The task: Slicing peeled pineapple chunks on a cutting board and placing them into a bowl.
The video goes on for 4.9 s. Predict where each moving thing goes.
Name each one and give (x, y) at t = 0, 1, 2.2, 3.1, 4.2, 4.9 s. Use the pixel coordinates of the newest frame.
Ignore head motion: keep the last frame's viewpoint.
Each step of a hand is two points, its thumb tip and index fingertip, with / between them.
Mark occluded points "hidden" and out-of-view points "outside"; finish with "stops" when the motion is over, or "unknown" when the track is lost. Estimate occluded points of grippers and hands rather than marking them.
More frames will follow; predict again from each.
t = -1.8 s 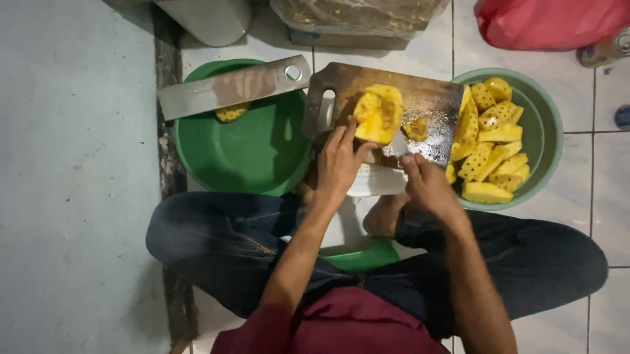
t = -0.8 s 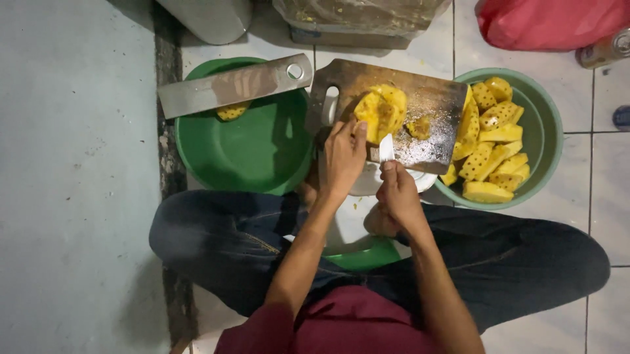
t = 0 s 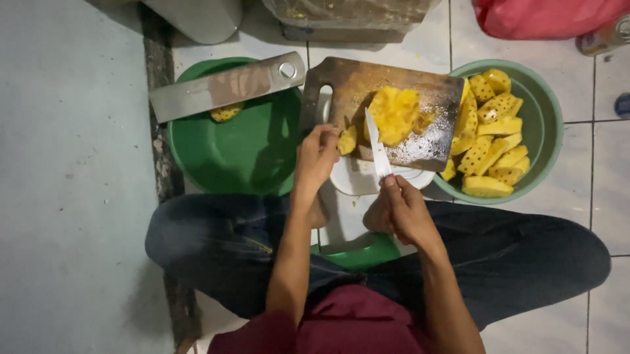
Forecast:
knife with reddish handle: (378, 152) (472, 164) (432, 153) (413, 139) (423, 162) (423, 163)
peeled pineapple chunk: (394, 115) (394, 115) (382, 107) (367, 111) stops
small yellow pineapple trimming: (346, 141) (358, 148) hidden hidden hidden hidden
left hand: (334, 134)/(340, 132) (360, 158)/(359, 149) (399, 130)/(362, 98) (374, 125)/(344, 117) (355, 118)/(341, 117) (355, 102)/(344, 106)
right hand: (390, 180)/(379, 190) (475, 190)/(458, 194) (444, 188)/(446, 170) (426, 188)/(427, 162) (428, 202)/(432, 182) (428, 202)/(430, 182)

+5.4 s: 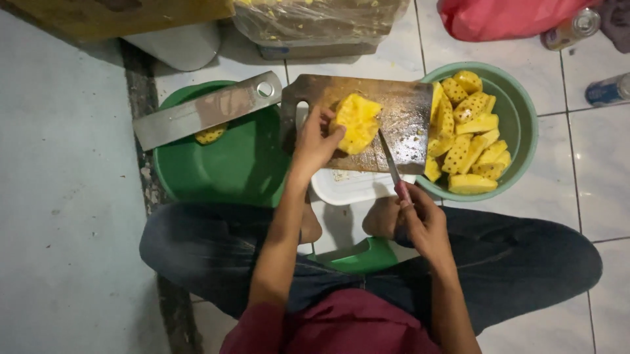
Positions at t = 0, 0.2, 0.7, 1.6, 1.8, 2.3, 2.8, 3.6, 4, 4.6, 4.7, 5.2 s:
knife with reddish handle: (393, 169) (395, 175) (378, 188) (376, 183) (377, 183) (376, 177) (372, 149) (396, 187) (398, 147) (408, 171) (397, 172) (407, 177)
peeled pineapple chunk: (355, 123) (357, 125) (360, 124) (358, 124) (360, 126) (362, 126) (361, 124) (383, 124) (379, 122) (367, 126) stops
left hand: (345, 130)/(334, 118) (336, 127)/(331, 118) (340, 132)/(331, 119) (351, 143)/(334, 113) (352, 144)/(337, 114) (359, 133)/(336, 114) (363, 135)/(338, 113) (394, 137)/(364, 112) (393, 137)/(360, 110) (360, 136)/(341, 118) stops
right hand: (404, 203)/(401, 183) (406, 214)/(403, 193) (390, 228)/(389, 209) (381, 232)/(387, 209) (380, 232)/(387, 209) (374, 218)/(378, 201) (370, 191)/(376, 173) (384, 221)/(395, 206) (384, 179)/(396, 162) (406, 207)/(411, 189) (398, 209)/(401, 190) (410, 216)/(411, 202)

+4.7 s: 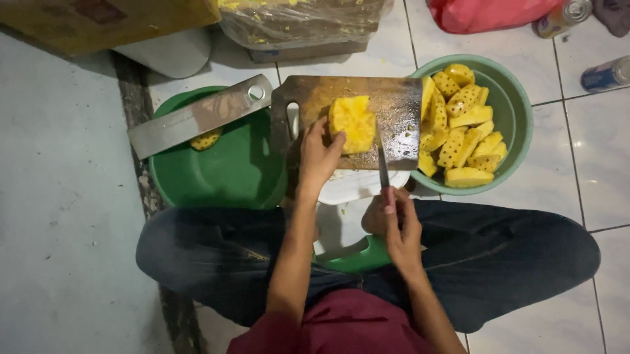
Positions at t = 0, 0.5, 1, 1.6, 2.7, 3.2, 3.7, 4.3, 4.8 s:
knife with reddish handle: (384, 169) (394, 173) (381, 159) (377, 153) (353, 149) (351, 150) (348, 138) (346, 134) (352, 135)
left hand: (345, 134)/(327, 118) (346, 131)/(327, 120) (354, 134)/(327, 121) (334, 145)/(329, 109) (333, 137)/(331, 118) (334, 137)/(336, 120) (334, 136)/(334, 118) (336, 135)/(338, 117) (339, 146)/(336, 113)
right hand: (387, 206)/(389, 187) (400, 213)/(400, 198) (389, 193)/(388, 179) (390, 188)/(386, 175) (364, 198)/(363, 165) (362, 206)/(361, 166) (361, 205)/(361, 148) (360, 188)/(356, 146) (365, 209)/(367, 152)

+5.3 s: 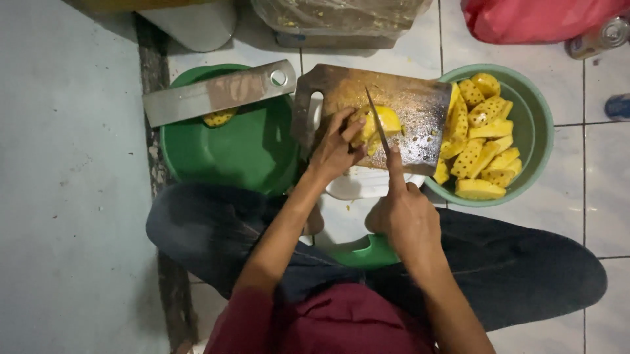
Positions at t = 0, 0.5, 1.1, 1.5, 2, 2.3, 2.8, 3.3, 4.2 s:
knife with reddish handle: (381, 133) (388, 152) (380, 135) (396, 151) (380, 138) (383, 139) (379, 138) (382, 142) (381, 148)
right hand: (386, 206)/(398, 150) (388, 212)/(406, 168) (378, 184)/(390, 153) (405, 206)/(415, 165) (377, 178)/(392, 153) (380, 193)/(398, 149) (381, 176)/(391, 149) (384, 177)/(396, 153) (385, 175)/(387, 160)

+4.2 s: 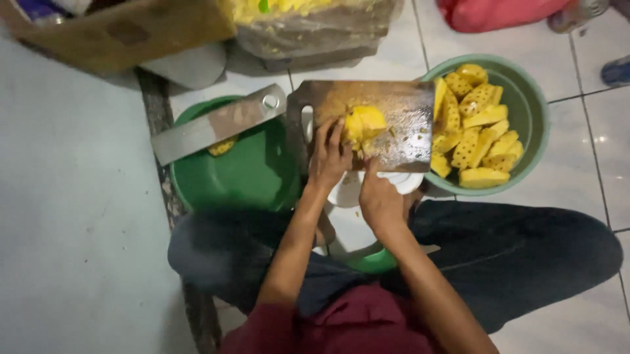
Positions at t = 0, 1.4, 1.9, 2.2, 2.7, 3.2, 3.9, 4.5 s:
knife with reddish handle: (366, 152) (365, 160) (374, 184) (385, 183) (390, 181) (409, 175) (383, 161) (373, 171)
peeled pineapple chunk: (362, 125) (363, 124) (347, 124) (339, 129) (330, 133) (328, 138) (348, 147) (343, 143)
peeled pineapple half: hidden hidden (372, 125) (374, 126) (387, 106) stops
left hand: (349, 141)/(342, 119) (354, 138)/(341, 114) (346, 138)/(332, 112) (335, 144)/(321, 120) (341, 144)/(304, 117) (324, 142)/(308, 124) (351, 161)/(351, 152) (355, 167)/(335, 140)
right hand: (373, 179)/(375, 163) (377, 195)/(377, 186) (386, 231)/(393, 220) (395, 236)/(401, 226) (404, 216)/(410, 212) (424, 215)/(429, 212) (392, 194)/(398, 188) (380, 207)/(383, 197)

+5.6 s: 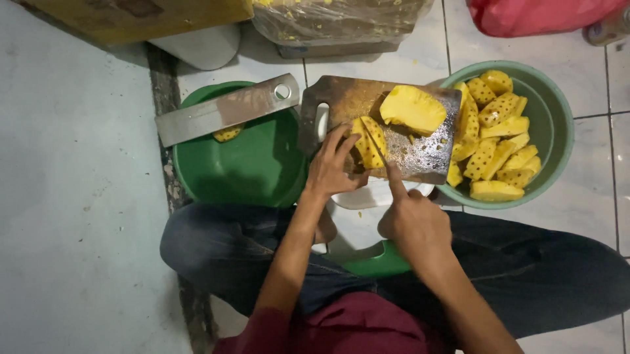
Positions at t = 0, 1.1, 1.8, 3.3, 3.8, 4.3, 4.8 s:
knife with reddish handle: (379, 152) (376, 147) (374, 155) (386, 175) (382, 175) (378, 173) (376, 174)
left hand: (368, 171)/(361, 135) (342, 152)/(364, 131) (365, 168)/(358, 134) (370, 165)/(351, 118) (369, 165)/(357, 120) stops
right hand: (399, 216)/(396, 165) (394, 207)/(385, 149) (392, 204)/(383, 158) (401, 224)/(404, 215) (394, 208)/(400, 209) (384, 202)/(388, 201) (388, 208)/(393, 204)

